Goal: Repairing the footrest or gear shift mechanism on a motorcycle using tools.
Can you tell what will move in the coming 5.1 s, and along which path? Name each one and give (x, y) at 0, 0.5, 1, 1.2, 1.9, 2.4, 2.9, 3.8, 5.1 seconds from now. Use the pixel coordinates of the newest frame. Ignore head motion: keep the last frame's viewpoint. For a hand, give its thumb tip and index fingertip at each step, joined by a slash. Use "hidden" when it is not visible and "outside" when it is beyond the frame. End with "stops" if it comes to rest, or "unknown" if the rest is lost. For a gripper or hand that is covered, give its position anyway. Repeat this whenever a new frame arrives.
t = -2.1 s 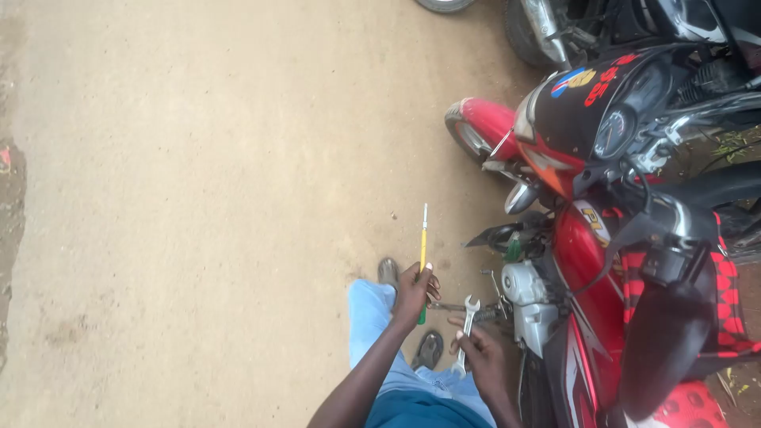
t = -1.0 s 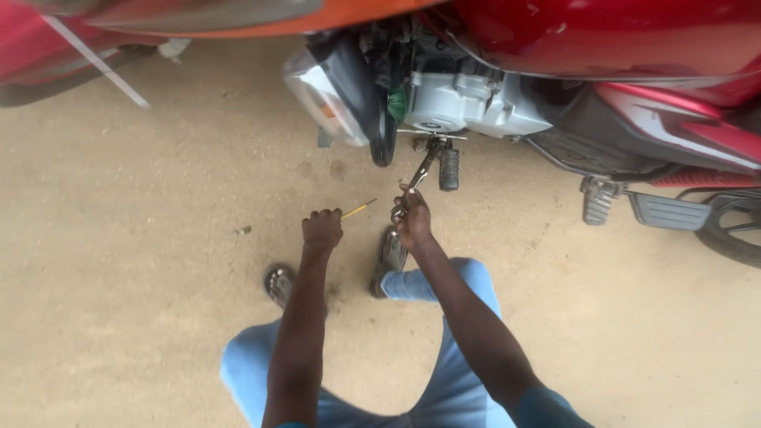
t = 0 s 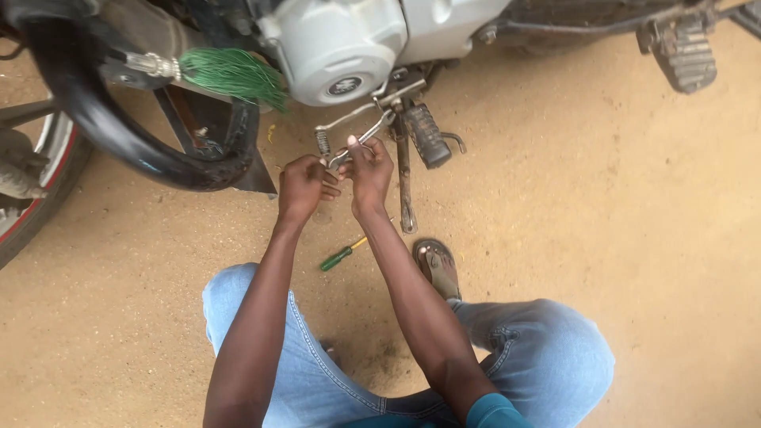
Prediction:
silver open-ended wrench: (360, 140) (375, 134) (388, 116) (392, 116) (401, 114) (389, 132) (389, 127) (395, 137) (416, 103)
left hand: (321, 163)/(332, 168) (343, 162)/(344, 143) (361, 132)/(367, 116) (361, 127)/(371, 111) (361, 128)/(368, 118) (357, 157)/(354, 155) (368, 148)/(356, 140) (373, 182)/(371, 165) (398, 114)/(414, 92)
right hand: (353, 139)/(355, 143) (371, 132)/(365, 135) (389, 114)/(378, 117) (390, 113)/(380, 112) (396, 106)/(384, 110) (385, 131)/(379, 137) (379, 128)/(386, 140) (383, 142)/(379, 133) (427, 101)/(408, 93)

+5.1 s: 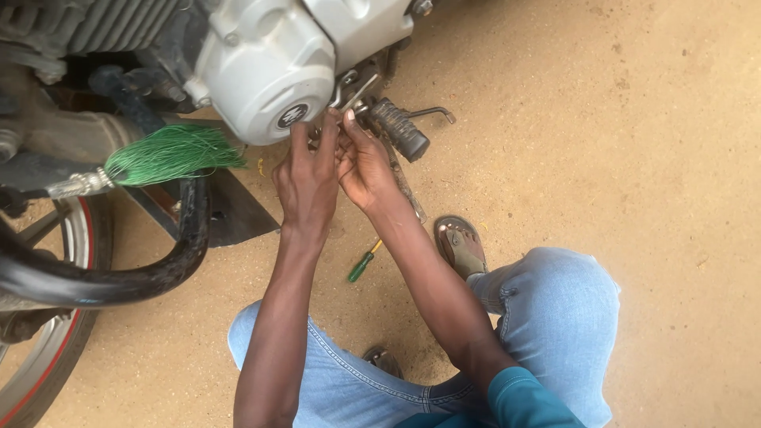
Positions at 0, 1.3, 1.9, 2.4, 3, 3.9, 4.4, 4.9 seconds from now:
silver open-ended wrench: (338, 122) (334, 136) (334, 135) (330, 133) (337, 141) (337, 133) (342, 132) (343, 137)
left hand: (322, 142)/(327, 116) (308, 165)/(309, 158) (312, 173)/(309, 161) (306, 161)/(302, 151) (311, 174)/(313, 166) (304, 155)/(306, 138) (309, 160)/(309, 158) (317, 174)/(313, 162)
right hand: (349, 115)/(330, 113) (333, 132)/(322, 142) (327, 138)/(325, 150) (327, 127)/(315, 138) (332, 141)/(323, 148) (341, 131)/(329, 128) (339, 130)/(327, 134) (338, 138)/(330, 142)

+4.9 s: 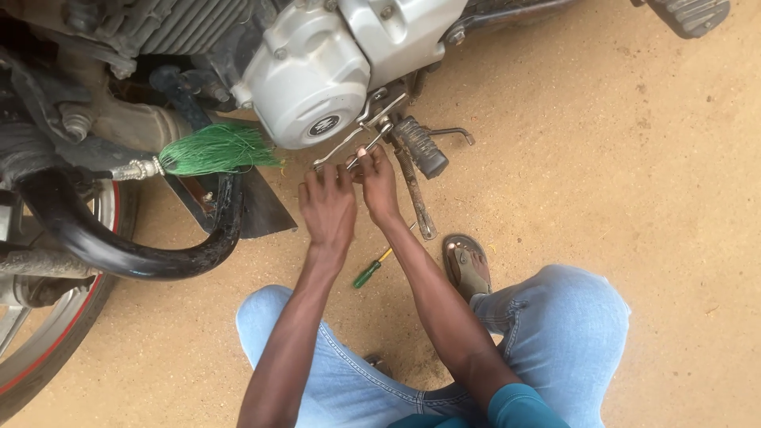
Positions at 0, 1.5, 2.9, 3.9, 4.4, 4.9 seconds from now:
left hand: (339, 182)/(337, 171) (327, 188)/(330, 169) (325, 187)/(331, 173) (306, 184)/(296, 165) (319, 173)/(328, 175) (324, 171)/(328, 174)
right hand: (361, 150)/(353, 152) (354, 154)/(344, 154) (352, 152)/(343, 145) (356, 147)/(348, 148) (343, 151)/(352, 141) (348, 154)/(354, 139)

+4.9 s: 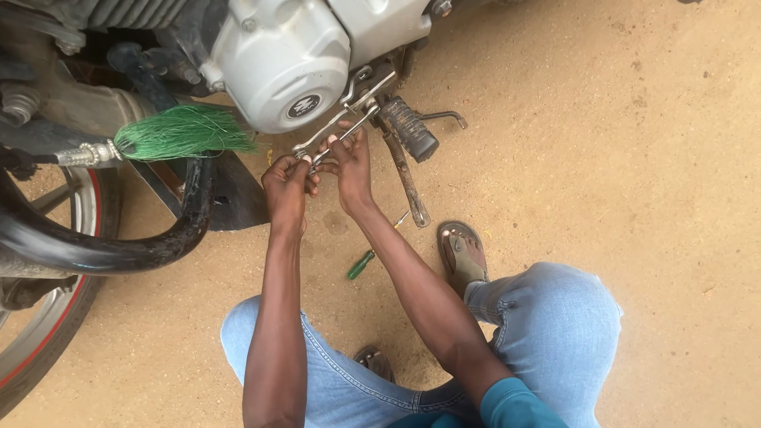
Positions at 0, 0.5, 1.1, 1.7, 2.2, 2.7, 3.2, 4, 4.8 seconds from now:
silver open-ended wrench: (341, 137) (340, 135) (344, 135) (343, 132) (353, 167) (371, 132) (371, 131) (380, 133) (368, 151)
left hand: (308, 159)/(312, 162) (319, 162)/(315, 152) (308, 148)/(317, 146) (296, 144)/(313, 156) (299, 140)/(318, 153) (308, 136)/(324, 145) (323, 141)/(334, 154) (328, 145)/(338, 160) (325, 138)/(337, 150)
right hand: (333, 140)/(339, 125) (328, 138)/(335, 125) (332, 139)/(331, 133) (334, 137)/(334, 123) (345, 175)/(337, 165) (373, 129)/(357, 140) (374, 137)/(360, 141) (373, 133)/(362, 135) (371, 152)/(352, 153)

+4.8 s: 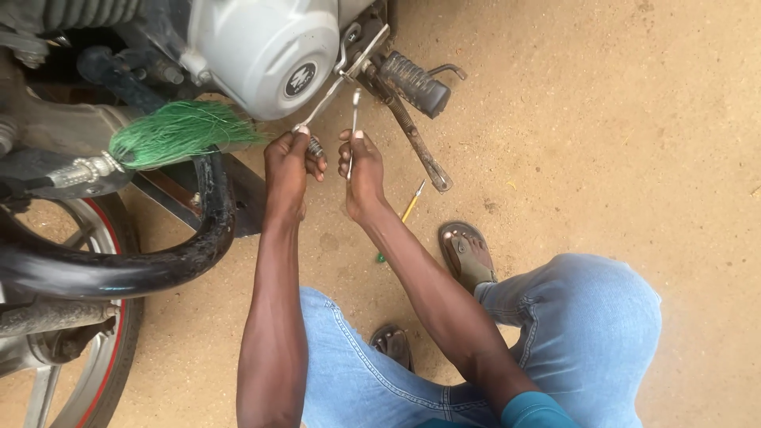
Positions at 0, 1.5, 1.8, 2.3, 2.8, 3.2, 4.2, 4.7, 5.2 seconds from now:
silver open-ended wrench: (353, 134) (350, 91) (352, 105) (356, 115) (350, 143) (359, 129) (349, 107) (342, 103) (346, 108)
right hand: (356, 134)/(337, 139) (359, 81)/(348, 84) (355, 97)/(346, 107) (352, 103)/(344, 107) (352, 135)/(341, 132) (361, 127)/(347, 123) (355, 99)/(346, 100) (354, 92)/(344, 90) (355, 100)/(347, 102)

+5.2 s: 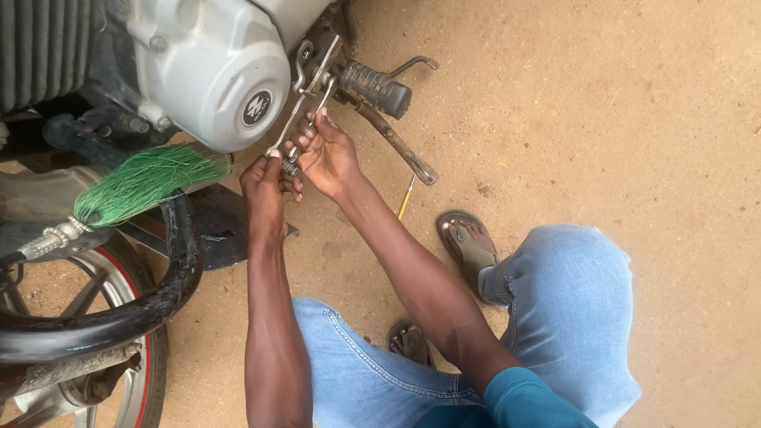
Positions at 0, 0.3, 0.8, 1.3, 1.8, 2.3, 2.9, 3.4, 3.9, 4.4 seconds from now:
silver open-ended wrench: (314, 121) (322, 119) (330, 116) (338, 153) (321, 138) (315, 127) (313, 118) (315, 111) (318, 118) (326, 122)
right hand: (322, 112)/(313, 115) (325, 113)/(317, 120) (332, 111)/(322, 124) (334, 153)/(323, 148) (323, 143)/(313, 139) (318, 128)/(311, 124) (318, 118)/(308, 114) (317, 107)/(304, 106) (317, 114)/(306, 114) (318, 122)/(311, 123)

